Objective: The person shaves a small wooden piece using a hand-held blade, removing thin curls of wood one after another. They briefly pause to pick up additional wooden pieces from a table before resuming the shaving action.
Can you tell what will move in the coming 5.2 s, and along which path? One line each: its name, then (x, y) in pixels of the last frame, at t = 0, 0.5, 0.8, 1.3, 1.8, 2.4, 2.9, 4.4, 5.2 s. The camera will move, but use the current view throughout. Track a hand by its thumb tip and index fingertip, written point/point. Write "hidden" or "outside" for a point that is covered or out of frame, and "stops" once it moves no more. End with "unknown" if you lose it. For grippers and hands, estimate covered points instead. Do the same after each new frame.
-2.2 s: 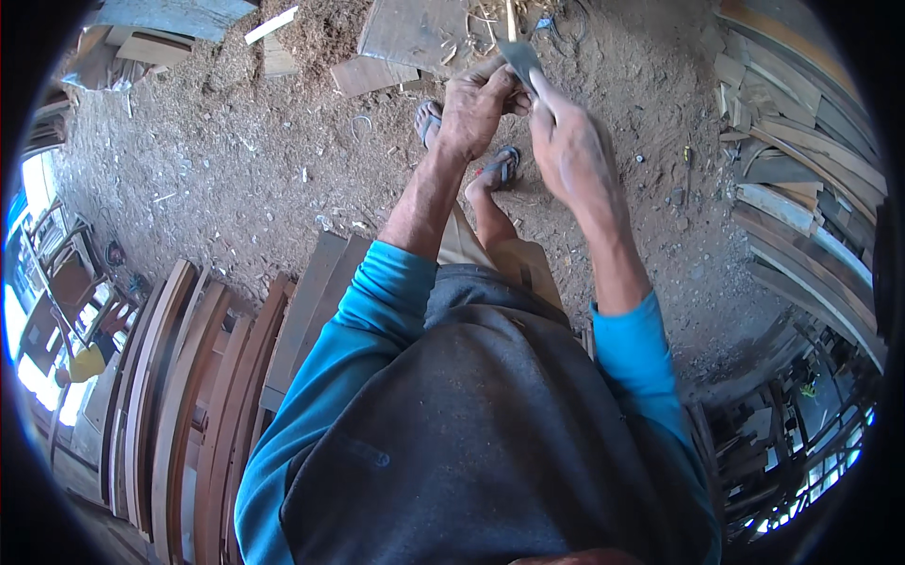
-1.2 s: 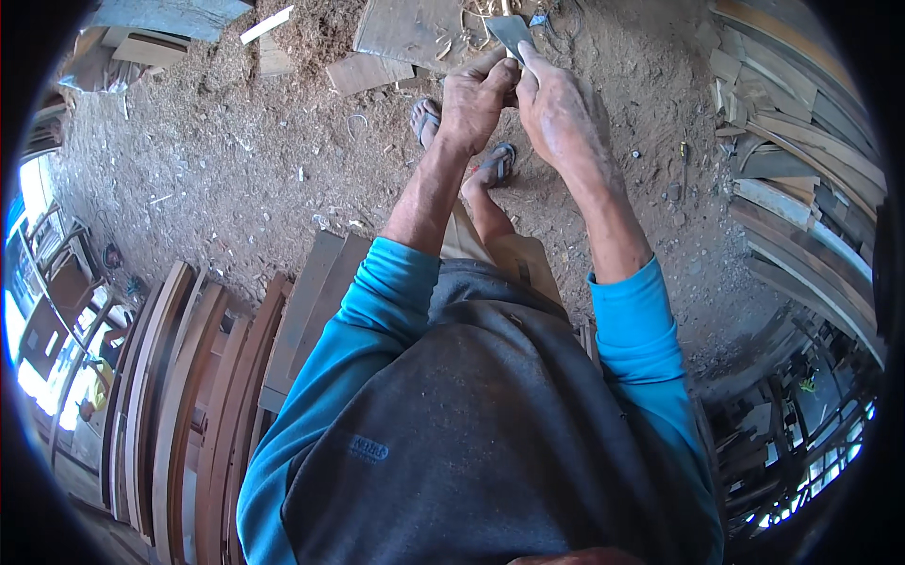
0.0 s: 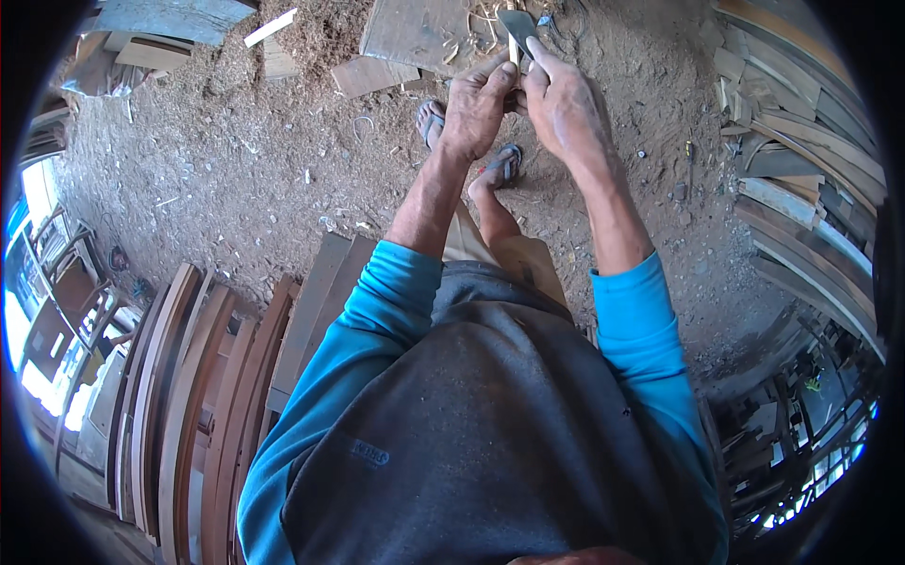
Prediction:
wide metal blade with wooden handle: (522, 32) (520, 36) (520, 48) (525, 19) (518, 39) (539, 65) (520, 39) stops
thin pale wooden stick: (513, 42) (516, 31) (511, 22) (519, 42) (511, 34) (503, 41) (509, 32) (512, 21) (512, 25)
left hand: (509, 65)/(522, 53) (511, 66)/(526, 56) (515, 66)/(521, 52) (518, 68)/(525, 58) (516, 72)/(518, 58) (503, 73)/(506, 66) (506, 70)/(500, 51) (517, 70)/(508, 56) (516, 69)/(508, 60)
right hand: (534, 75)/(534, 58) (529, 67)/(534, 49) (531, 82)/(536, 56) (530, 59)/(534, 45) (529, 81)/(534, 58) (543, 112)/(550, 76) (525, 85)/(529, 62) (530, 81)/(533, 58) (521, 85)/(530, 57)

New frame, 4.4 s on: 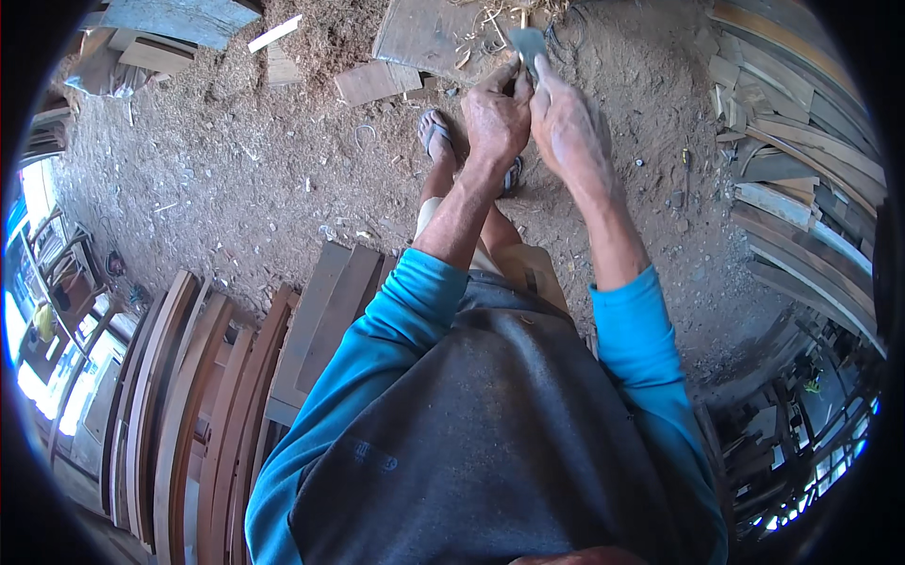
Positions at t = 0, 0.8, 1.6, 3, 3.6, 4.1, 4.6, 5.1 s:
wide metal blade with wooden handle: (530, 49) (526, 46) (533, 25) (524, 45) (527, 27) (524, 25) (523, 65) (542, 32)
right hand: (541, 86)/(543, 65) (532, 90)/(540, 63) (553, 57)/(548, 42) (534, 83)/(537, 60) (533, 64)/(537, 42) (534, 57)/(538, 37) (531, 107)/(535, 79) (547, 64)/(546, 47)

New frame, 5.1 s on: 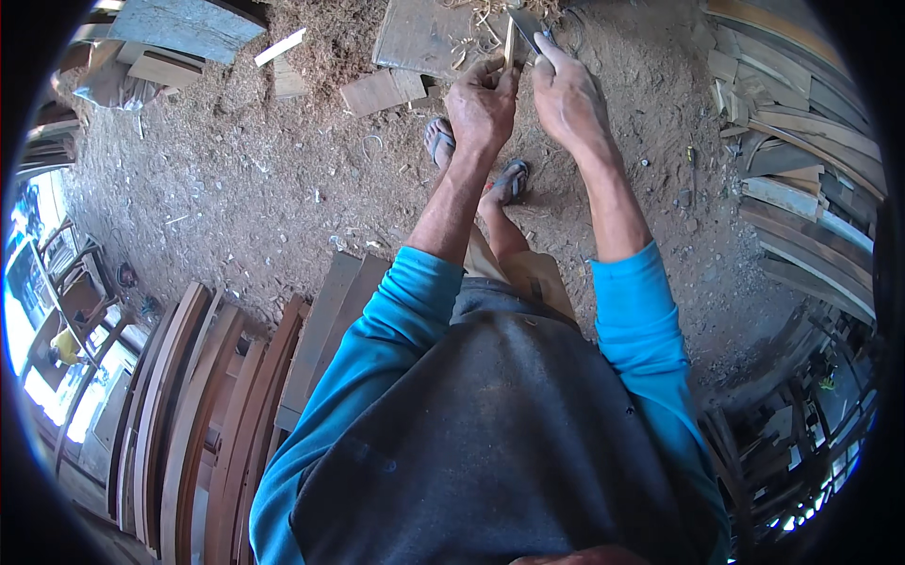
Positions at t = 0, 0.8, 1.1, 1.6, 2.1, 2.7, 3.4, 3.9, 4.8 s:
wide metal blade with wooden handle: (530, 30) (516, 33) (535, 30) (512, 56) (517, 60) (515, 45) (522, 60) stops
left hand: (511, 72)/(501, 67) (508, 77)/(502, 76) (511, 74)/(502, 75) (512, 77)/(503, 72) (511, 75)/(502, 72) (511, 76)/(506, 74) (514, 78)/(501, 68) (512, 80)/(501, 76) (514, 79)/(504, 86)
right hand: (537, 60)/(537, 45) (524, 65)/(526, 47) (548, 59)/(545, 45) (524, 97)/(523, 71) (529, 96)/(530, 71) (528, 80)/(529, 60) (538, 100)/(534, 73) (533, 103)/(534, 75) (528, 106)/(530, 75)

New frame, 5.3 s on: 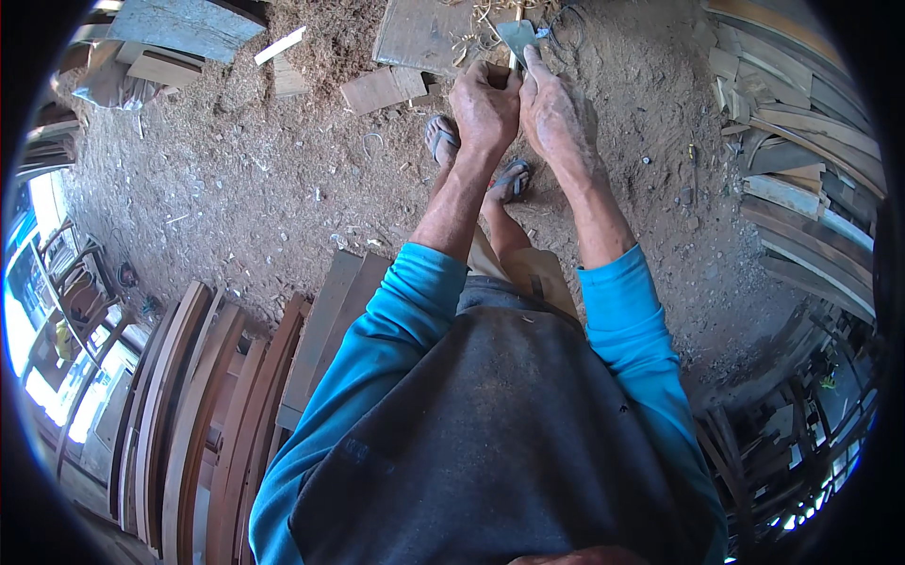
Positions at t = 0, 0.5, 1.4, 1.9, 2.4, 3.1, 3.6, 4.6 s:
wide metal blade with wooden handle: (519, 40) (525, 60) (616, 146) hidden hidden (724, 152) (708, 180) (728, 151)
thin pale wooden stick: (516, 34) (519, 28) (514, 70) (481, 56) outside hidden hidden hidden
left hand: (516, 75)/(505, 83) (517, 75)/(506, 79) (512, 109)/(507, 117) (480, 108)/(480, 113) outside unknown
right hand: (526, 80)/(531, 53) (537, 97)/(540, 69) (618, 168)/(618, 154) (581, 308)/(582, 309) (647, 237)/(643, 243) (723, 168)/(720, 186) (710, 198)/(707, 209) (714, 158)/(713, 172)

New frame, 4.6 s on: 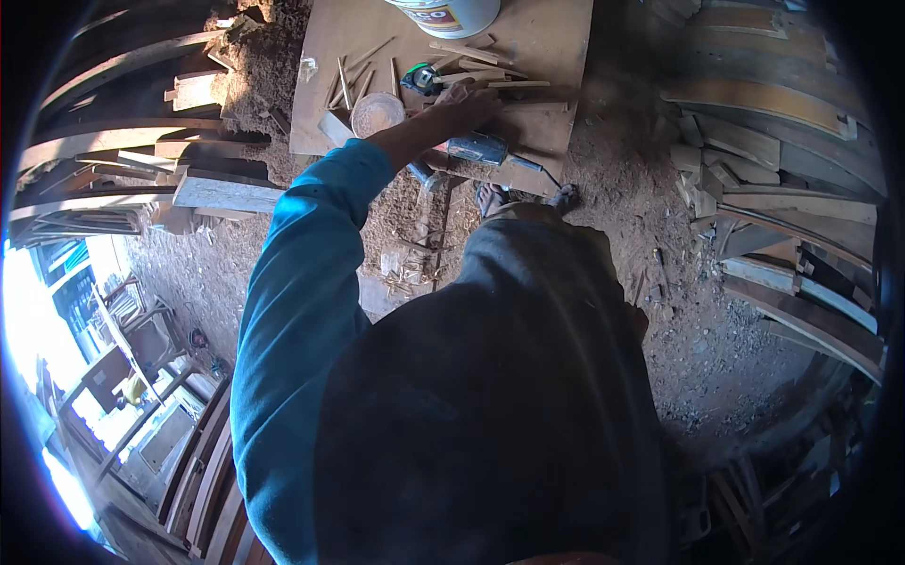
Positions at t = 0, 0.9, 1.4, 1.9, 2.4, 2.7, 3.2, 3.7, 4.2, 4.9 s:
wide metal blade with wooden handle: (638, 292) (620, 298) (639, 281) (665, 266) (661, 262) (663, 248) (678, 246) (657, 252) (584, 166) (453, 318)
flat brown wooden strip: hidden hidden hidden hidden hidden hidden hidden (439, 62) (488, 159) (429, 312)
short pale wooden block: hidden (470, 71) (452, 63) (456, 52) (465, 42) (471, 36) (471, 36) (471, 36) (471, 36) hidden
light wooden slat: hidden hidden hidden hidden (481, 23) (488, 37) (512, 98) (512, 98) (512, 98) hidden
left hand: (487, 115)/(492, 110) (459, 57)/(461, 55) (450, 59)/(437, 44) (503, 85)/(503, 72) (486, 38)/(490, 40) (479, 38)/(498, 41) (490, 84)/(502, 66) (470, 61)/(470, 51) (440, 143)/(444, 126) (440, 326)/(457, 311)
right hand: (619, 304)/(620, 314) (610, 307)/(612, 315) (626, 298)/(628, 303) (652, 286)/(653, 287) (652, 282)/(652, 284) (654, 267)/(654, 270) (669, 264)/(670, 268) (653, 270)/(652, 276) (579, 192)/(578, 198) (457, 329)/(465, 328)

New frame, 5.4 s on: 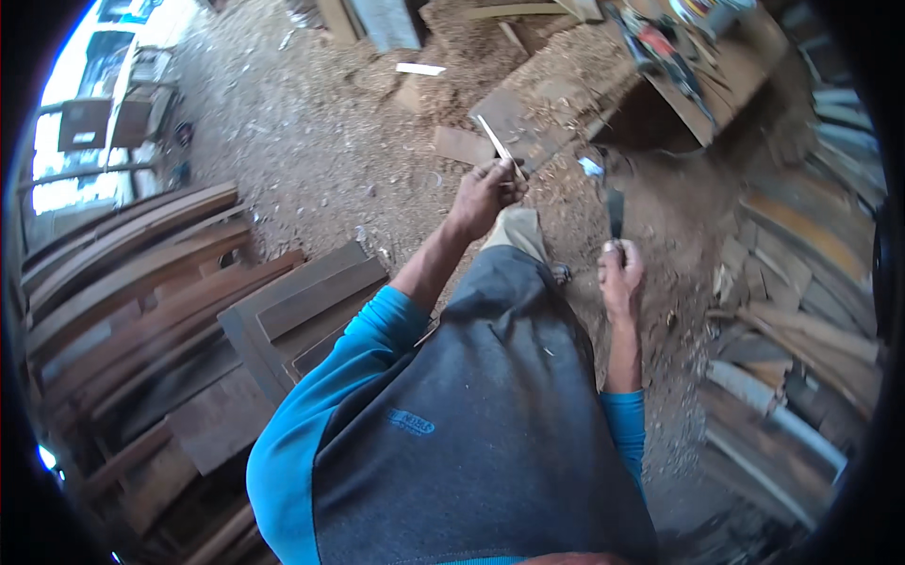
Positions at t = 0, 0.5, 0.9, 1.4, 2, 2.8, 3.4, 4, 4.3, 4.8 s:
wide metal blade with wooden handle: (617, 220) (556, 160) (548, 141) (582, 157) (551, 184) (550, 167) (548, 151) (558, 145) (568, 162) (550, 180)
flat brown wooden strip: (502, 148) (523, 164) (508, 181) (538, 149) (552, 152) (554, 150) (548, 145) (553, 152) (551, 159) (558, 155)
left hand: (505, 162)/(521, 166) (515, 166)/(533, 196) (495, 169)/(499, 191) (532, 161)/(539, 173) (544, 169)/(547, 151) (542, 169)/(548, 156) (541, 161)/(549, 150) (544, 160)/(553, 156) (543, 163)/(551, 158) (547, 170)/(553, 166)
right hand: (606, 242)/(603, 248) (539, 189)/(544, 190) (541, 180)/(548, 173) (575, 181)/(590, 172) (542, 208)/(553, 196) (548, 192)/(551, 182) (542, 171)/(552, 166) (546, 166)/(557, 160) (558, 186)/(568, 174) (544, 205)/(551, 189)

